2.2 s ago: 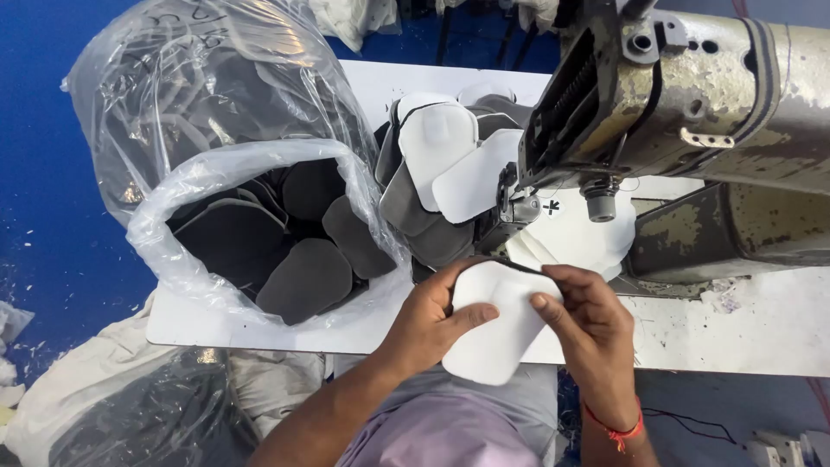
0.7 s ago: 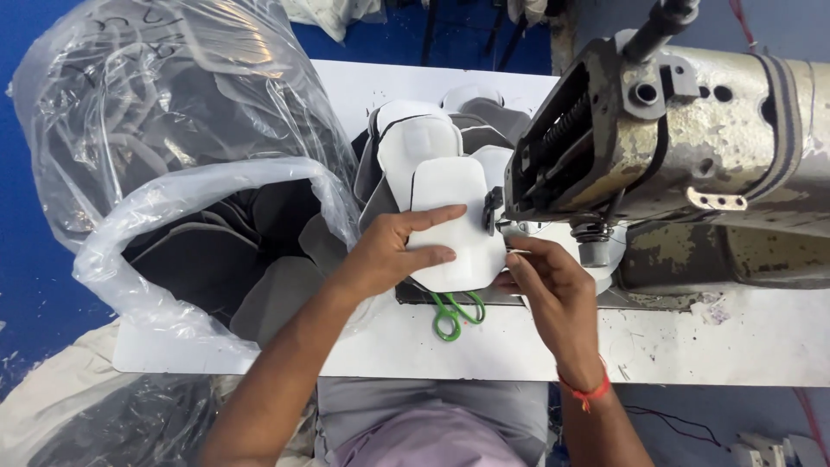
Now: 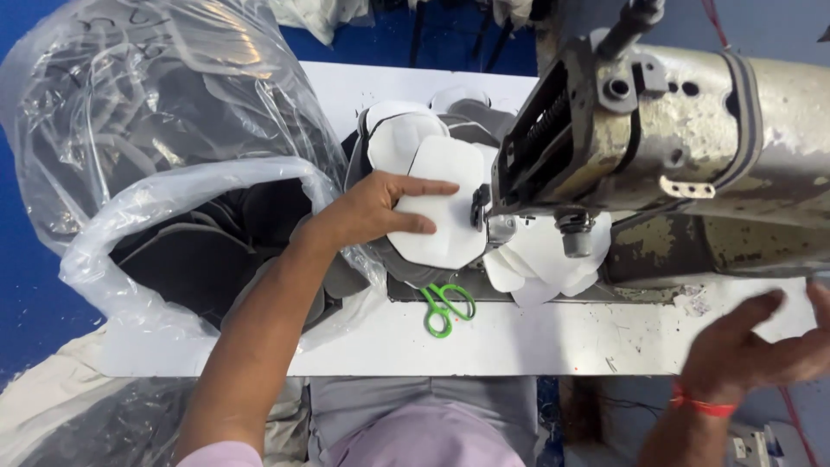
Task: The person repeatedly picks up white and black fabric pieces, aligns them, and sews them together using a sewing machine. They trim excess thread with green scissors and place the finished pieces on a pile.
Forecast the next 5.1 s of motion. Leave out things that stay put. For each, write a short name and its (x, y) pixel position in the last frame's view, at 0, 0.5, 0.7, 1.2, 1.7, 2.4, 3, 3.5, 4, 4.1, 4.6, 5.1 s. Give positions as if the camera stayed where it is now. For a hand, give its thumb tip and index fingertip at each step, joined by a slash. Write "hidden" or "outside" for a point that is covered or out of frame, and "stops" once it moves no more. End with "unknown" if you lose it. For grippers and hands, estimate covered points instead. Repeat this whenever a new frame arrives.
white and black fabric pair: (444, 204) (442, 197) (436, 194) (422, 214) (425, 218) (427, 224) (440, 248) (439, 220) (474, 230) stops
sewn fabric piece with star logo: (469, 168) (469, 168) (469, 168) (469, 168) (469, 168) (469, 168) (469, 168) (469, 168) (415, 206) (405, 214) (357, 248) (307, 317)
left hand: (435, 231)/(457, 190) (436, 224)/(454, 188) (430, 224)/(446, 198) (434, 249)/(441, 219) (448, 252)/(440, 214) (413, 263)/(412, 252) (461, 306)/(463, 277) (447, 274)/(449, 248) (397, 172)/(395, 150) (401, 177)/(385, 129) (385, 202)/(385, 188) (372, 267)/(352, 219)
right hand: (788, 289)/(805, 288) (447, 240)/(434, 264) (449, 242)/(438, 264) (476, 246)/(464, 263) (462, 254)/(448, 265) (481, 250)/(469, 257) (628, 276)/(629, 268) (797, 301)/outside (782, 313)/outside (782, 317)/outside (698, 326)/(714, 319) (443, 306)/(430, 319)

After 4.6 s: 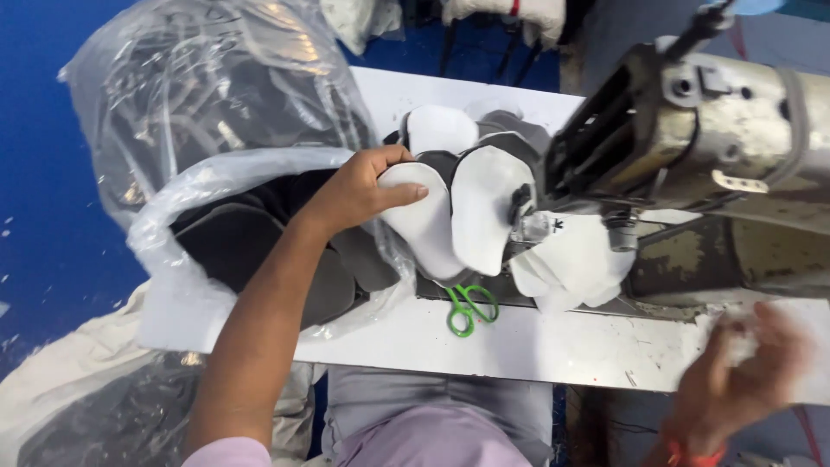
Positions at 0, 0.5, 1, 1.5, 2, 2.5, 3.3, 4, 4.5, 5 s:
sewn fabric piece with star logo: (421, 218) (374, 276) (379, 267) (415, 289) (477, 317) (467, 298) (480, 305) (481, 301) (473, 285) (480, 277)
left hand: (424, 194)/(422, 183) (410, 254)/(392, 209) (376, 265)/(356, 209) (439, 284)/(446, 280) (487, 324)/(497, 300) (485, 307)/(488, 291) (496, 315)/(497, 286) (495, 331)/(502, 287) (487, 309)/(489, 271) (491, 294)/(486, 254)
right hand: (724, 326)/(740, 319) (469, 301)/(457, 313) (467, 293)/(459, 289) (464, 282)/(459, 268) (500, 282)/(490, 274) (507, 274)/(502, 263) (498, 290)/(490, 278) (470, 301)/(474, 280) (479, 297)/(493, 267) (547, 285)/(521, 278)

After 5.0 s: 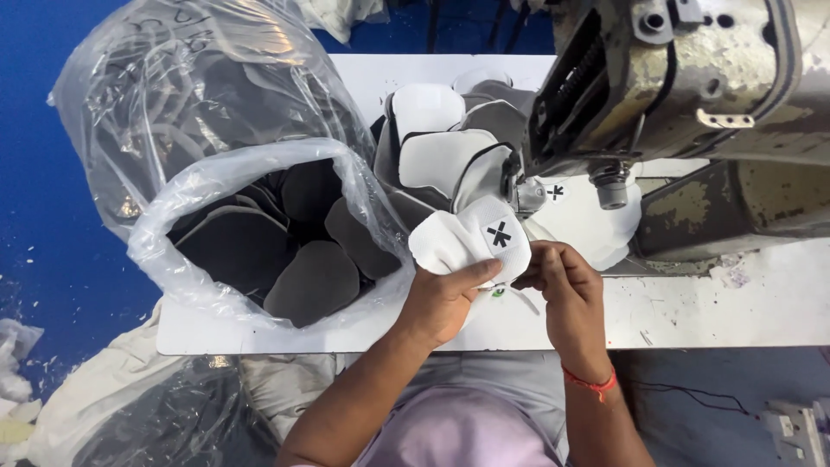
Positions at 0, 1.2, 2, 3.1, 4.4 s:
sewn fabric piece with star logo: (471, 244) (473, 264) (466, 255) (436, 260) (445, 256)
left hand: (493, 265)/(486, 225) (488, 261)/(492, 246) (467, 249)/(463, 233) (444, 245)/(444, 238) (413, 240)/(428, 232)
right hand: (551, 250)/(525, 246) (525, 271)/(520, 253) (525, 262)/(513, 251) (485, 276)/(480, 250) (489, 275)/(475, 266)

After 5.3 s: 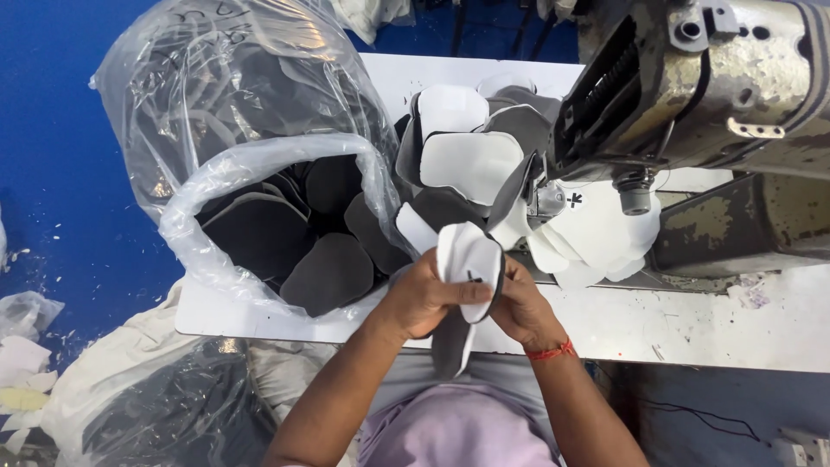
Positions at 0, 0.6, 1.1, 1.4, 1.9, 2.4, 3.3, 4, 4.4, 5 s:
sewn fabric piece with star logo: (469, 269) (470, 254) (468, 274) (421, 313) (443, 353) (432, 341) hidden hidden hidden hidden
pile of sewn fabric pieces: (469, 158) (469, 158) (469, 158) (469, 158) (469, 158) (469, 158) hidden (478, 77) (477, 100) (477, 100)
white fabric piece: hidden hidden hidden hidden hidden hidden hidden (621, 220) (667, 217) (601, 276)
left hand: (484, 291)/(487, 267) (466, 250)/(452, 231) (469, 287)/(471, 253) (445, 257)/(453, 244) (469, 272)/(489, 275) (462, 286)/(472, 267) unknown
right hand: (493, 274)/(477, 260) (476, 298)/(483, 295) (454, 307)/(476, 268) (508, 281)/(505, 275) (496, 274)/(501, 252) (507, 289)/(502, 267) (580, 255)/(571, 252) (579, 223)/(581, 213) (692, 221)/(686, 185) (634, 262)/(642, 254)

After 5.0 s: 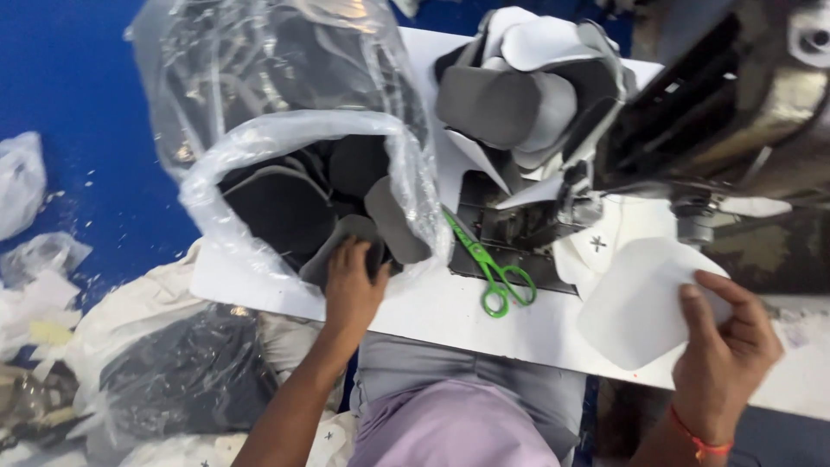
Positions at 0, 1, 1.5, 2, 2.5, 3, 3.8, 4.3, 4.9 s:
white fabric piece: (646, 301) (573, 323) (574, 323) (565, 313) (533, 268) (524, 224) (543, 181) (544, 164) (543, 164)
dark grey fabric piece: (342, 252) (577, 316) (582, 315) hidden hidden hidden hidden hidden hidden
left hand: (390, 272)/(367, 243) (534, 284)/(560, 289) (564, 305)/(571, 284) (566, 309)/(568, 241) (494, 242)/(455, 168) (529, 260)/(523, 218) (533, 214)/(549, 174) (535, 202)/(559, 161) (533, 189)/(551, 170)
right hand: (687, 293)/(698, 284) (592, 314)/(620, 287) (611, 308)/(649, 269) (604, 307)/(615, 275) (577, 286)/(598, 244) (570, 251)/(582, 221) (809, 291)/(824, 283) outside (542, 215)/(519, 234)

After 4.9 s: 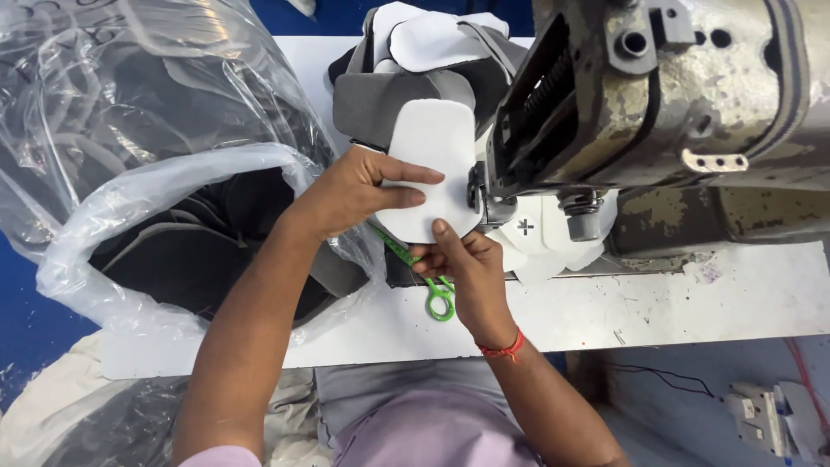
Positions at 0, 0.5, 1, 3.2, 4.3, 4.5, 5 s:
white fabric piece: (431, 171) (416, 208) (422, 228) (448, 224) (437, 207) (440, 215) (431, 213)
left hand: (424, 202)/(439, 177) (421, 230)/(429, 200) (443, 252)/(440, 218) (464, 275)/(473, 243) (423, 201)/(413, 170) (422, 207)/(421, 183) (368, 209)/(310, 162)
right hand: (442, 223)/(425, 245) (466, 228)/(459, 251) (486, 237)/(472, 253) (777, 283)/(816, 271) (792, 265)/(807, 247) (800, 263)/(800, 253) (732, 289)/(728, 287)

